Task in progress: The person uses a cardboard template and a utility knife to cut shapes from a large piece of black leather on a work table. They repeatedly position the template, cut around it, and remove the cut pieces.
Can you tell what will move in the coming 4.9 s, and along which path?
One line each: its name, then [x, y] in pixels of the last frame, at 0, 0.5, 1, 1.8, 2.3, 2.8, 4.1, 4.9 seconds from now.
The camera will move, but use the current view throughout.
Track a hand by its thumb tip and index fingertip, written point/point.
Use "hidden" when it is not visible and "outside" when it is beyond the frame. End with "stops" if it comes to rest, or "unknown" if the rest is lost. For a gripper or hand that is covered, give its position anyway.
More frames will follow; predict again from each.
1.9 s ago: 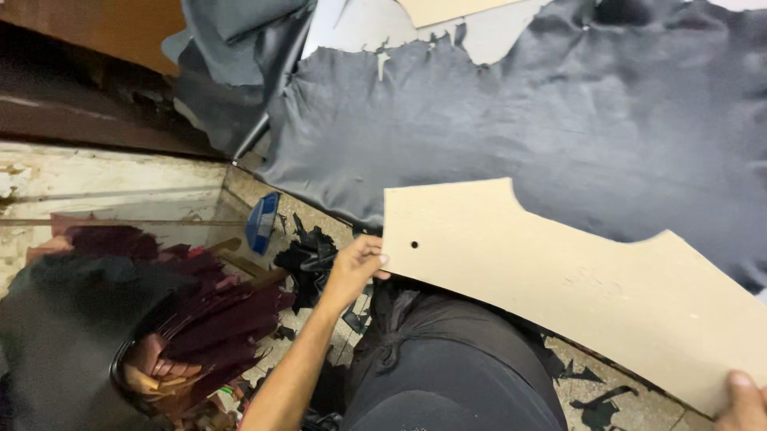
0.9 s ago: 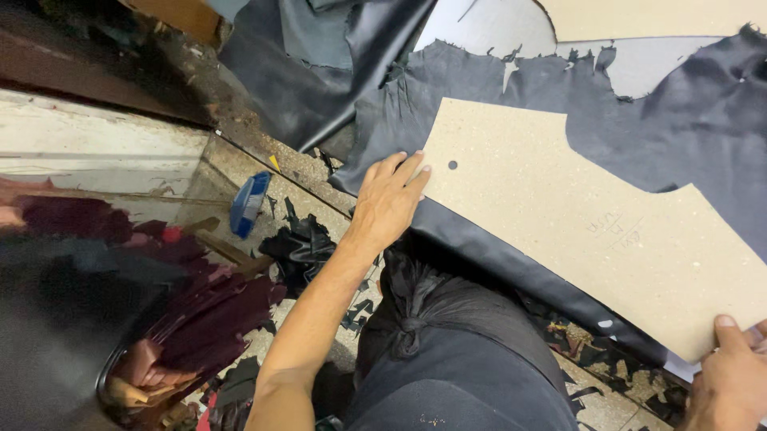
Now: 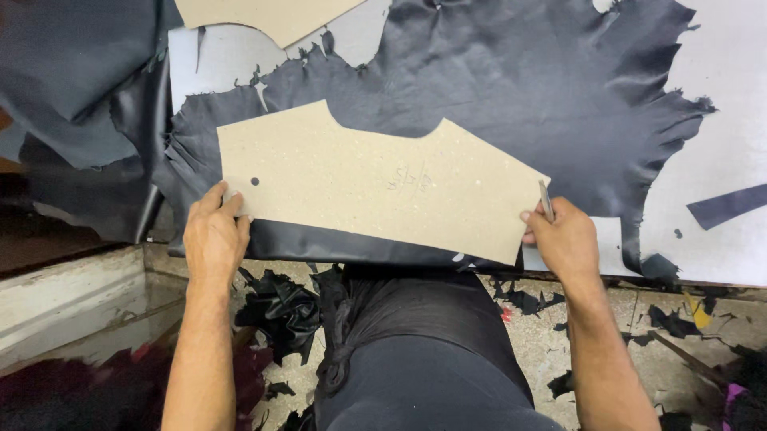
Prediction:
cardboard yoke template with hole: [378, 186] [367, 166] [367, 181] [398, 180] [407, 174] [411, 147] [405, 174] [431, 174]
large black leather hide: [467, 102] [467, 102] [467, 102] [488, 99] [509, 84] stops
silver utility knife: [546, 201] [546, 170] [548, 196] [683, 67] [544, 258] [557, 197] [533, 255] [560, 214]
left hand: [245, 220]/[238, 195] [248, 219]/[232, 195] [253, 220]/[233, 197] [306, 221]/[257, 204] [318, 220]/[270, 201] [284, 212]/[273, 186] [270, 220]/[265, 197] [284, 219]/[280, 196]
right hand: [525, 216]/[533, 220] [523, 186]/[532, 191] [531, 208]/[541, 207] [698, 62]/[710, 56] [545, 247]/[551, 230] [554, 198]/[561, 183] [534, 250]/[541, 240] [536, 231]/[576, 196]

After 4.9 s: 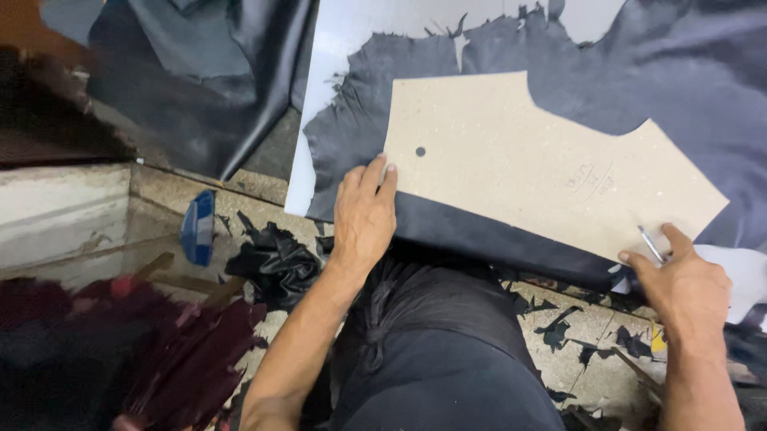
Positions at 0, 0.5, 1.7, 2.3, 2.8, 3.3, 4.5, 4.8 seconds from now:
cardboard yoke template with hole: [551, 177] [537, 196] [557, 172] [643, 201] [694, 211] [555, 168] [544, 175] [532, 172]
silver utility knife: [651, 244] [640, 249] [653, 219] [655, 211] [646, 212] [638, 214] [623, 293] [685, 287]
left hand: [387, 187]/[389, 162] [379, 221]/[372, 201] [384, 176]/[394, 151] [639, 200]/[719, 181] [612, 259]/[743, 261] [392, 176]/[385, 145] [401, 179]/[381, 123] [413, 167]/[388, 116]
right hand: [622, 255]/[669, 230] [615, 260]/[658, 232] [622, 241]/[671, 214] [609, 224]/[664, 171] [616, 227]/[665, 194] [607, 233]/[656, 202] [629, 277]/[639, 267] [664, 282]/[693, 265]

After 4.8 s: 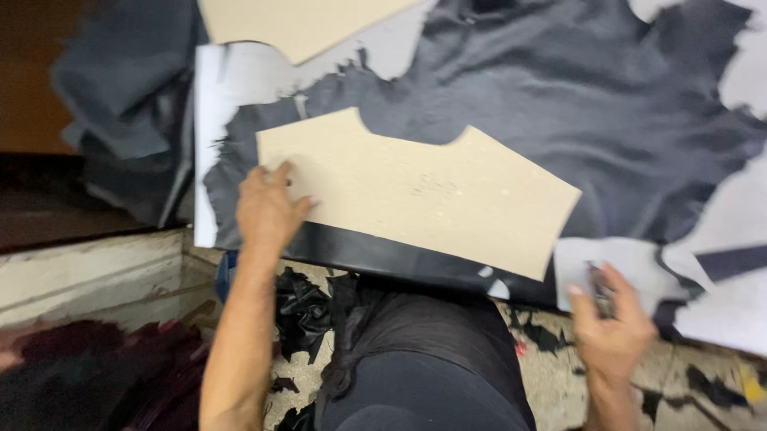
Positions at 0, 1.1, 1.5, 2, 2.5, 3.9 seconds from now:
silver utility knife: [600, 291] [302, 133] [410, 113] [396, 142] [434, 161] [513, 160]
left hand: [314, 201]/[286, 164] [385, 206]/[341, 155] [380, 207]/[340, 139] [378, 198]/[367, 130] [372, 210]/[361, 133] [496, 252]/[501, 179]
right hand: [578, 287]/[606, 266] [334, 149]/[300, 127] [446, 121]/[411, 106] [406, 167]/[402, 142] [460, 180]/[441, 154] [538, 199]/[525, 161]

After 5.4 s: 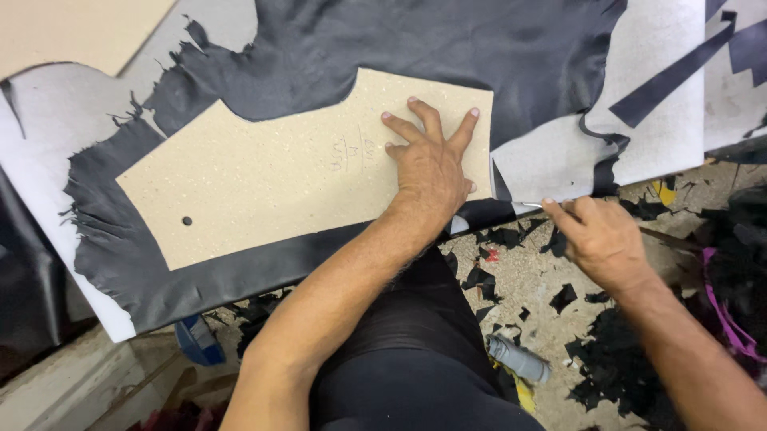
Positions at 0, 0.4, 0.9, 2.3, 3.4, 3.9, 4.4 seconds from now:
cardboard yoke template with hole: [312, 171] [312, 171] [312, 171] [312, 171] [317, 177] outside outside
silver utility knife: [539, 205] [427, 232] [197, 197] hidden [492, 216] hidden hidden
left hand: [473, 185]/[472, 113] [310, 171]/[318, 161] [244, 137]/[230, 145] [228, 205]/[254, 152] [190, 201]/[188, 191] outside outside
right hand: [567, 219]/[543, 201] [433, 252]/[431, 229] [199, 210]/[191, 179] [269, 277]/[229, 252] [480, 205]/[480, 183] unknown

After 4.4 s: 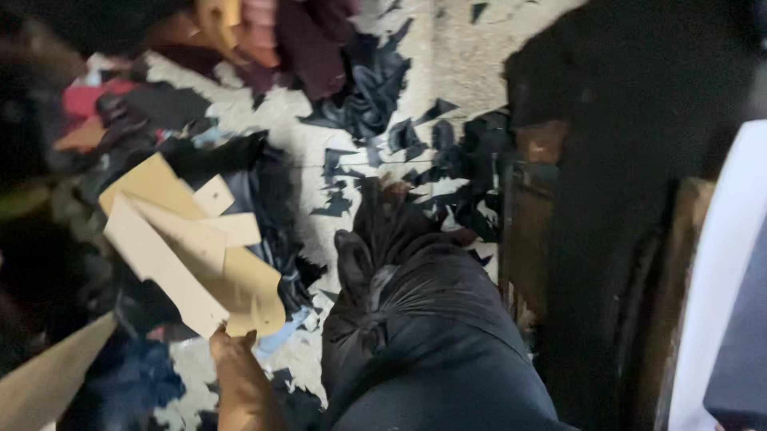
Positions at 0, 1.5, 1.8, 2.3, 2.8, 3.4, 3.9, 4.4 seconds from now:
large black leather hide: [743, 347] outside outside outside [742, 382] [724, 374] [715, 347] [723, 365]
cut black leather panel: hidden [718, 336] [705, 325] [713, 333] [755, 334] [724, 314] [728, 328] [706, 279]
left hand: [214, 309]/[228, 295] [719, 215]/[736, 202] [747, 288]/[758, 273] [733, 276]/[716, 258] outside [694, 410]/[704, 407] [739, 425]/outside [727, 217]/[748, 188]
right hand: [745, 392]/[730, 399] outside outside outside outside outside [692, 422]/[699, 426] outside

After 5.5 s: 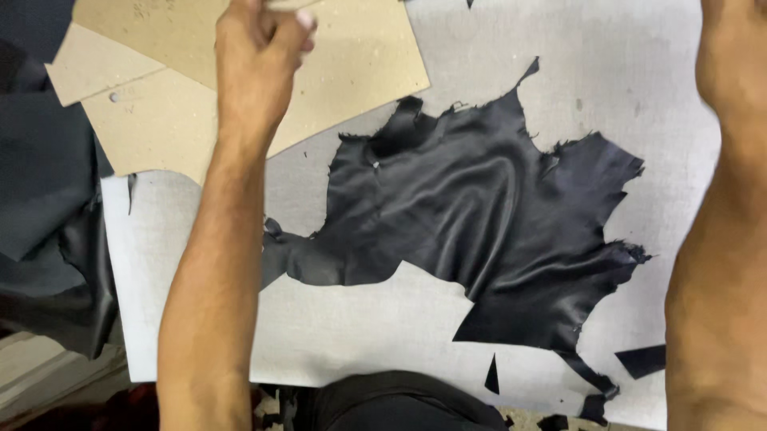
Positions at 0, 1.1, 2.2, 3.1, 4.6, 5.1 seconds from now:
large black leather hide: [473, 221] [364, 250] [376, 260] [371, 253] [380, 262] [380, 262]
silver utility knife: hidden [553, 305] [588, 294] stops
left hand: [304, 21]/[299, 11] [237, 304]/[219, 302] [329, 266]/[304, 217] [317, 277]/[302, 229] [265, 95]/[242, 30] unknown

